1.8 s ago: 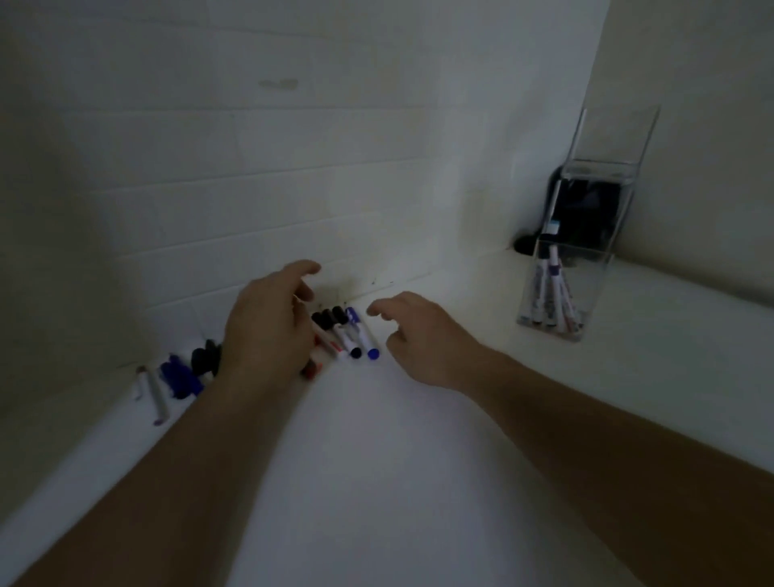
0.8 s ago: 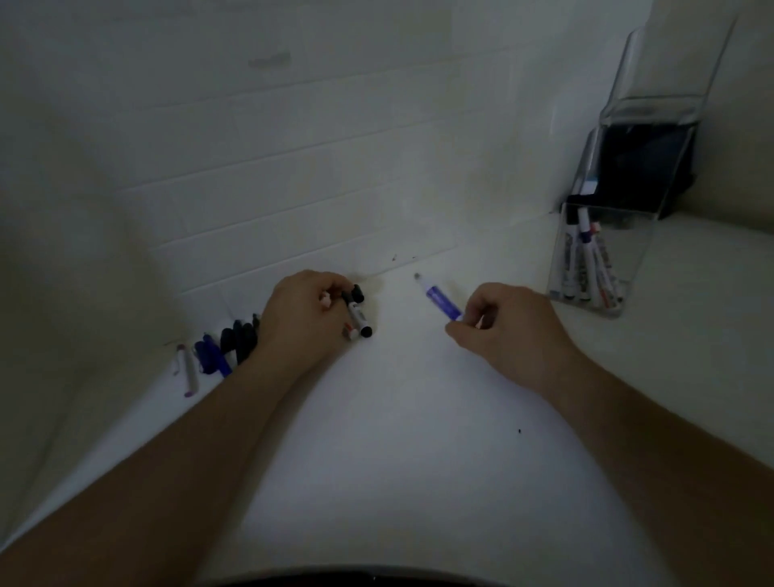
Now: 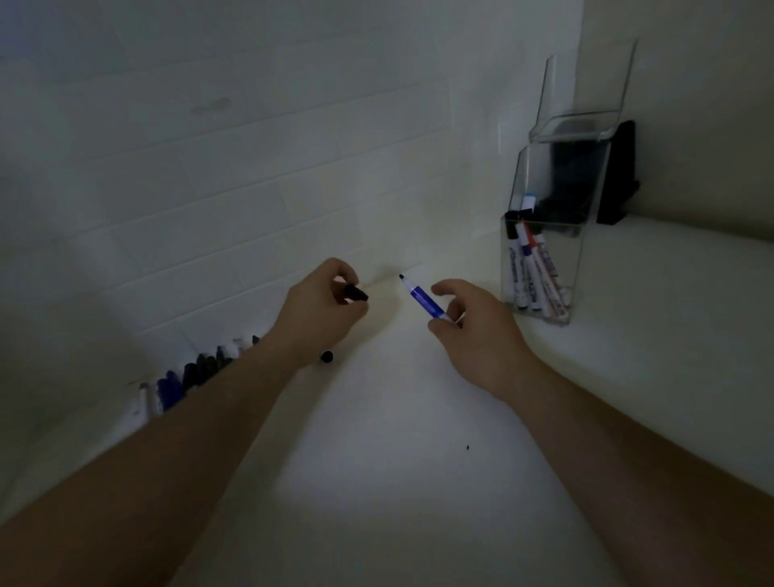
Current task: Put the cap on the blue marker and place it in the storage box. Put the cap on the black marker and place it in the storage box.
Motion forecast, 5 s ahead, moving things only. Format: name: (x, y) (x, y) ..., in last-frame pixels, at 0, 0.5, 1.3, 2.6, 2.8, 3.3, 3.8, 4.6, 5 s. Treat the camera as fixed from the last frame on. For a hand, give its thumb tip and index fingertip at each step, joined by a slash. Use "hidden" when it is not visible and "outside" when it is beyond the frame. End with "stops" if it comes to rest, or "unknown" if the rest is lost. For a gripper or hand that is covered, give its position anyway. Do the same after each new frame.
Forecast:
blue and white marker: (426, 303) (417, 314) (423, 326) (548, 266) (547, 269) (546, 275) stops
dark marker cap: (354, 293) (363, 301) (382, 327) hidden hidden hidden hidden hidden hidden
black and white marker: (325, 355) (325, 355) (325, 355) (325, 355) (325, 355) (325, 355) (312, 341) (411, 296) (418, 288)
black marker cap: (298, 326) (298, 326) (298, 326) (298, 326) (298, 326) (298, 326) (298, 326) (314, 305) (324, 292)
left hand: (365, 299)/(359, 287) (349, 304)/(368, 299) (374, 328)/(379, 331) (432, 362)/(439, 343) (432, 363)/(439, 345) (349, 332)/(385, 308) (227, 323)/(259, 288) (311, 347)/(295, 335) (345, 292)/(327, 284)
right hand: (432, 318)/(429, 292) (412, 320)/(404, 302) (404, 327)/(407, 322) (534, 205)/(533, 176) (534, 242)/(534, 206) (443, 300)/(429, 264) (326, 369)/(321, 362) (410, 312)/(430, 310) (417, 304)/(423, 282)

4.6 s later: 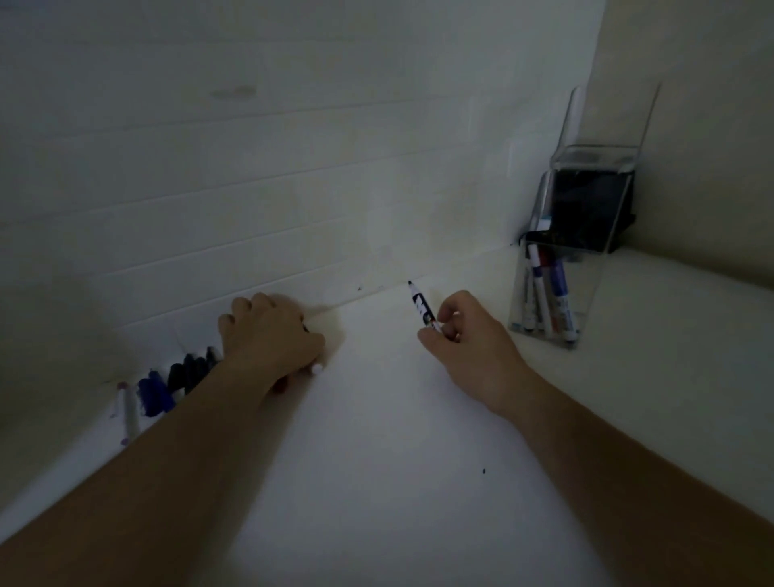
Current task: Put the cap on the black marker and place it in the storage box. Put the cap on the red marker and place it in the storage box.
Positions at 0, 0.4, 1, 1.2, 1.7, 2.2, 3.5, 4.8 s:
black and white marker: (424, 310) (431, 301) (418, 325) (419, 326) (413, 333) (413, 342) (563, 300) (559, 307)
black marker cap: (321, 311) (336, 298) (354, 323) (361, 325) (379, 338) (377, 342) hidden hidden
red and white marker: (314, 366) hidden hidden hidden hidden hidden hidden (392, 316)
left hand: (311, 354)/(293, 341) (358, 300)/(340, 290) (351, 327)/(364, 319) (357, 331)/(370, 319) (368, 340)/(381, 337) (363, 343)/(377, 344) (419, 400)/(452, 380) (286, 344)/(280, 322)
right hand: (422, 326)/(442, 325) (429, 318)/(436, 296) (414, 322)/(408, 323) (413, 322)/(407, 323) (409, 338)/(412, 328) (401, 344)/(401, 340) (574, 251)/(553, 225) (398, 324)/(414, 322)

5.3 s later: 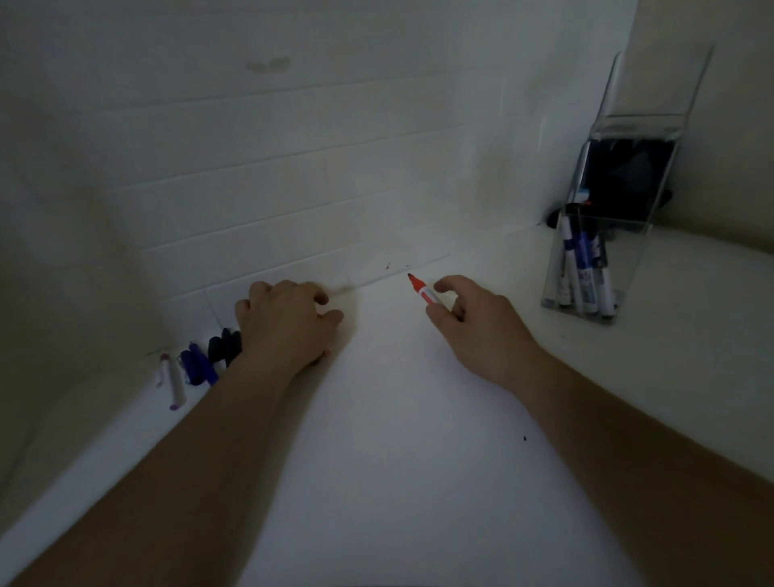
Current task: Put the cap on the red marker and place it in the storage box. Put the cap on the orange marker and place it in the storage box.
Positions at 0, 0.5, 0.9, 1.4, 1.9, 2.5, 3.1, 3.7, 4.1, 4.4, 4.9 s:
red and white marker: (427, 293) (421, 287) (422, 303) (424, 309) (423, 318) (436, 296) (637, 183) (614, 255) stops
bright red marker cap: (327, 304) (342, 290) (359, 300) (381, 307) (389, 318) (416, 277) (644, 140) (615, 222) stops
thin orange and white marker: (311, 329) (311, 329) (311, 329) (311, 329) (311, 329) (311, 329) (311, 329) (311, 329) (311, 329) (311, 329) (378, 314)
left hand: (338, 308)/(323, 298) (352, 291)/(356, 284) (376, 309)/(370, 293) (382, 316)/(390, 295) (385, 319)/(394, 316) (398, 310)/(395, 273) (438, 367)/(470, 354) (431, 366)/(453, 370) (395, 334)/(414, 334) (253, 286)/(289, 265) (303, 321)/(298, 309)
right hand: (432, 298)/(434, 287) (434, 297)/(429, 287) (416, 304)/(425, 304) (413, 312)/(420, 310) (411, 313)/(418, 323) (428, 293)/(420, 267) (638, 161)/(647, 115) (623, 243)/(621, 203) (493, 288)/(481, 249) (352, 328)/(332, 310) (389, 322)/(398, 323)

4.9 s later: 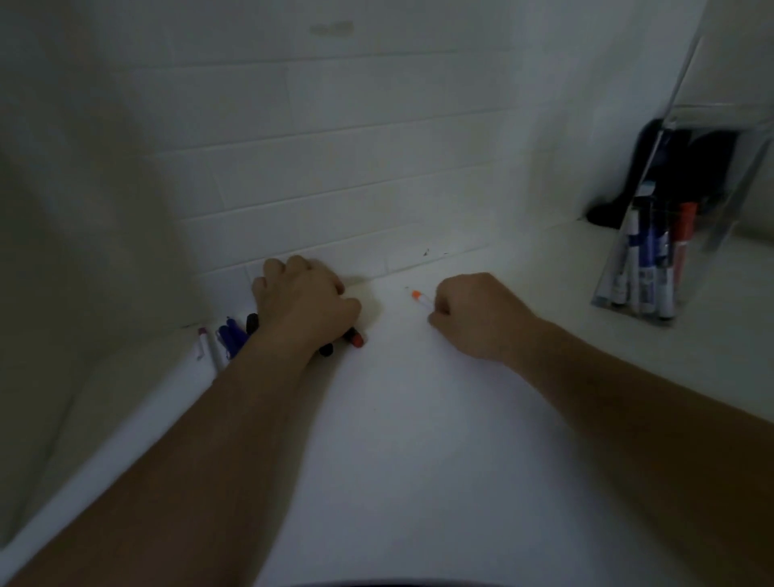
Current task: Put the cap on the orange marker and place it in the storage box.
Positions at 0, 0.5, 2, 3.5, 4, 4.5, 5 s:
thin orange and white marker: (424, 301) (503, 285) (499, 297) (511, 276) (732, 187) (670, 269) (670, 269)
small white marker cap: hidden hidden (428, 293) (489, 272) (738, 140) (664, 228) (664, 228)
left hand: (345, 304)/(338, 291) (347, 310)/(333, 302) (425, 296)/(435, 294) (456, 313)/(470, 291) (498, 363)/(522, 354) (524, 373)/(525, 378) (271, 270)/(306, 254)
right hand: (434, 311)/(442, 312) (523, 310)/(500, 284) (489, 291)/(491, 308) (511, 276)/(501, 273) (733, 153)/(757, 136) (736, 218)/(701, 181) (392, 327)/(376, 301)

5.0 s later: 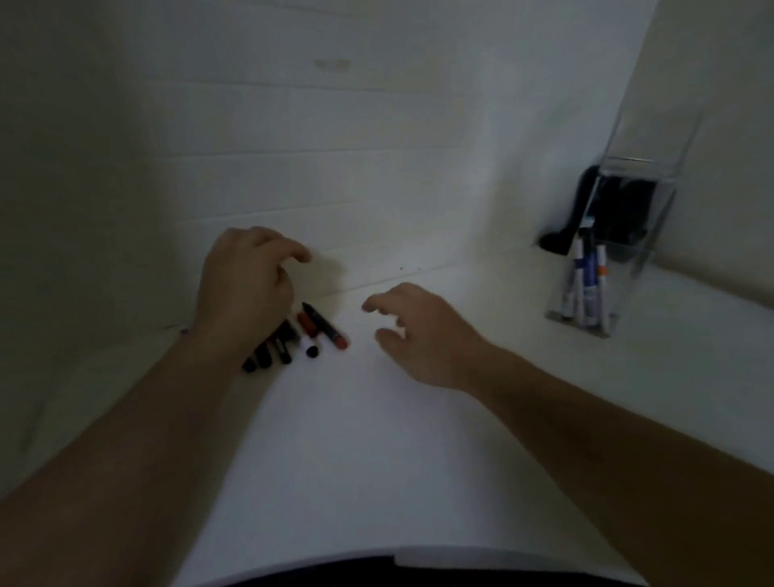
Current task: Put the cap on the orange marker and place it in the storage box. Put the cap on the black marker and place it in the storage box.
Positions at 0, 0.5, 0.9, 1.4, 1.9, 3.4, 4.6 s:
dark marker with red end: (325, 327) (406, 320) (460, 301) (454, 288) (433, 315) (507, 271) hidden
dark red marker cap: (307, 324) (331, 315) (351, 307) (378, 296) (385, 307) (513, 237) hidden
left hand: (266, 273)/(300, 260) (315, 315)/(319, 295) (322, 322)/(325, 305) (380, 302)/(388, 300) (388, 318)/(398, 299) (428, 352)/(444, 317) (405, 348)/(423, 343)
right hand: (379, 329)/(364, 306) (405, 316)/(421, 315) (462, 303)/(474, 306) (455, 295)/(449, 286) (434, 315)/(423, 311) (503, 249)/(501, 235) (572, 269)/(554, 237)

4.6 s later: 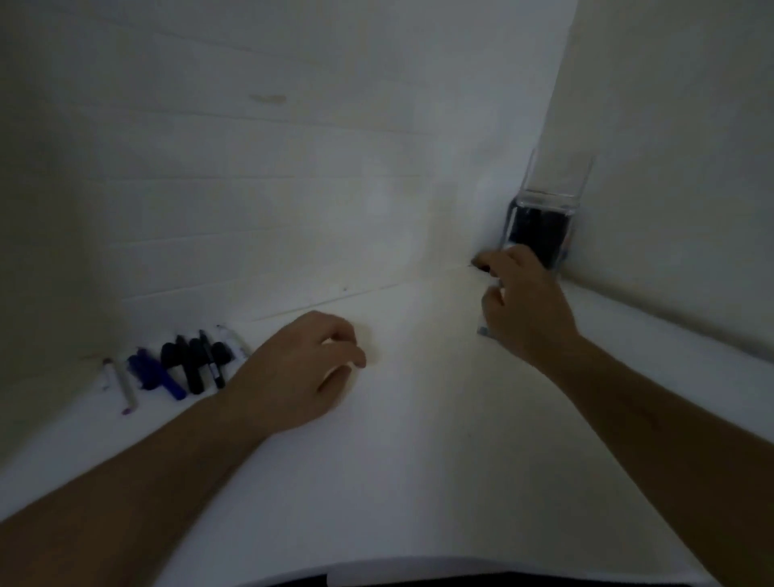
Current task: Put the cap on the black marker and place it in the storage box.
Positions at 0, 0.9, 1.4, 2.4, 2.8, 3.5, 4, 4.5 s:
white marker with black tip: (236, 344) (331, 329) (374, 316) (370, 328) (358, 319) (348, 333) (345, 340) (359, 336)
black marker cap: (221, 352) (221, 352) (224, 348) (229, 339) (283, 318) (300, 329) (305, 336) (335, 327)
left hand: (341, 367)/(359, 362) (188, 303)/(219, 285) (236, 360)/(254, 337) (242, 345)/(252, 339) (283, 329)/(293, 314) (300, 336)/(309, 321) (309, 342)/(316, 332) (330, 329)/(317, 327)
right hand: (493, 289)/(476, 261) (322, 343)/(332, 333) (376, 324)/(389, 321) (372, 334)/(375, 330) (367, 324)/(354, 313) (351, 336)/(337, 327) (339, 338)/(335, 343) (343, 335)/(339, 328)

